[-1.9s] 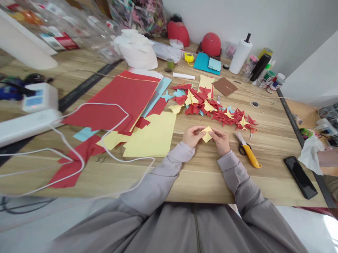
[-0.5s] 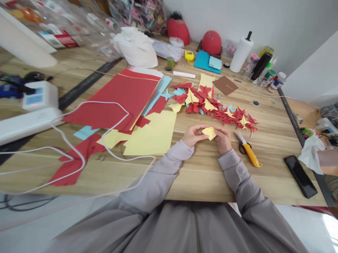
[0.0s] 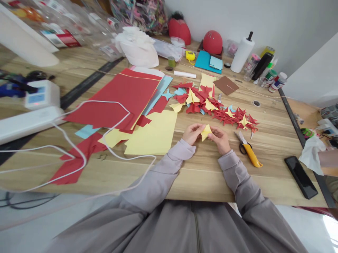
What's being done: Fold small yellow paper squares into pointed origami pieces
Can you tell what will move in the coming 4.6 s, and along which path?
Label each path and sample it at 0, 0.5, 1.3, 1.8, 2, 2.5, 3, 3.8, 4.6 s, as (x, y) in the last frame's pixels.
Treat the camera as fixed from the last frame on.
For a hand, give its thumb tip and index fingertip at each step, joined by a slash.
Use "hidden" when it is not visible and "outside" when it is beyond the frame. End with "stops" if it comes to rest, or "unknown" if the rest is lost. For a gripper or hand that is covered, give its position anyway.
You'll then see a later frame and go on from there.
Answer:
small folded yellow origami paper: (205, 132) (210, 132) (209, 135) (208, 137) (208, 137) (208, 134) (212, 132) (210, 133) (209, 136)
left hand: (206, 126)/(205, 128) (212, 136)/(209, 128) (207, 133)/(207, 129) (209, 133)/(208, 131) (208, 132)/(208, 132) (203, 124)/(205, 128) (208, 129)/(209, 131) (210, 131)/(207, 132) (209, 133)/(208, 132)

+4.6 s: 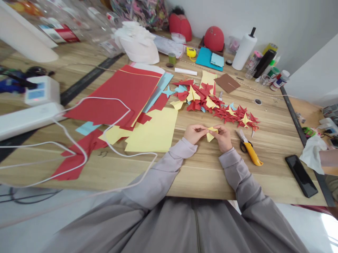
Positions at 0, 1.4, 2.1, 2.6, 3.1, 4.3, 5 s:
small folded yellow origami paper: (210, 134) (207, 140) (207, 140) (207, 139) (207, 140) hidden (208, 139)
left hand: (210, 131)/(208, 130) (213, 134)/(212, 134) (213, 135)/(213, 135) (212, 134)/(213, 133) (213, 135)/(213, 135) (214, 137)/(212, 138) (209, 131)/(211, 131)
right hand: (210, 132)/(213, 129) (206, 136)/(209, 134) (206, 136)/(209, 134) (206, 135)/(210, 132) (206, 135)/(209, 133) stops

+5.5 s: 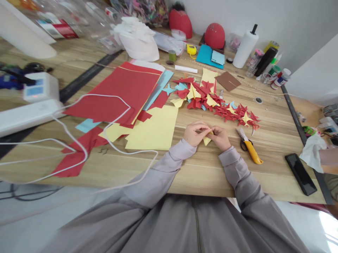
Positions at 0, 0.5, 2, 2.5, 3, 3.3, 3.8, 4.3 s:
small folded yellow origami paper: (207, 140) (207, 139) (207, 139) (207, 139) (207, 136) (208, 137) (210, 134) (209, 133)

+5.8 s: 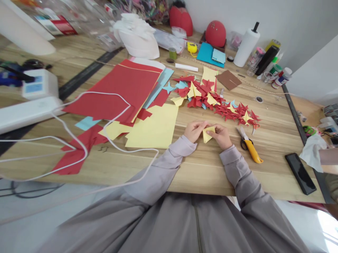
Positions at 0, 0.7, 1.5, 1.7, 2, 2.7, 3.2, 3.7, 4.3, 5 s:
small folded yellow origami paper: (208, 134) (208, 125) (208, 128) (208, 128) (208, 126) (206, 129) (209, 129) (209, 135) (209, 131) (210, 131)
left hand: (209, 124)/(211, 127) (206, 123)/(204, 120) (209, 126)/(208, 122) (210, 126)/(208, 123) (208, 125)/(206, 122) (210, 129)/(208, 123) (211, 129)/(209, 123) (209, 128)/(210, 125) (207, 124)/(208, 124) (206, 123)/(207, 125)
right hand: (207, 132)/(210, 132) (214, 125)/(212, 125) (209, 128)/(210, 130) (209, 128)/(210, 131) (211, 128)/(210, 130) (209, 129)/(210, 130) (210, 128)/(212, 130) (208, 130)/(210, 129) stops

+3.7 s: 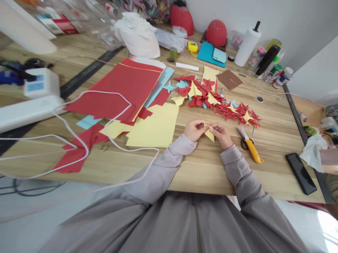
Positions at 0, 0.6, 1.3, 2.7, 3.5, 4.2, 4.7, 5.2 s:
left hand: (209, 128)/(210, 125) (208, 124)/(208, 123) (207, 122)/(207, 124) (206, 119)/(205, 127) (208, 121)/(207, 126) (209, 123)/(205, 131) (206, 119)/(204, 128) (212, 128)/(209, 125)

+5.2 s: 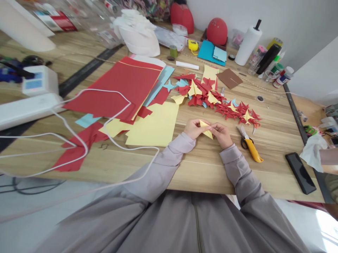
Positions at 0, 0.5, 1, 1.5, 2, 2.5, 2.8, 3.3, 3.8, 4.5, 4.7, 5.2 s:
small folded yellow origami paper: (206, 129) (205, 130) (204, 128) (204, 126) (207, 124) (204, 122) (207, 123) (209, 118) (211, 119) (212, 117) (211, 117) (208, 119)
left hand: (212, 127)/(209, 124) (211, 126)/(208, 123) (211, 125)/(208, 121) (211, 125)/(208, 122) (210, 125)/(207, 126) (209, 123)/(206, 121) (211, 125)/(208, 123) (211, 125)/(207, 123) (214, 127)/(211, 121) (212, 117)/(208, 125) (215, 124)/(212, 123) (216, 124)/(209, 125)

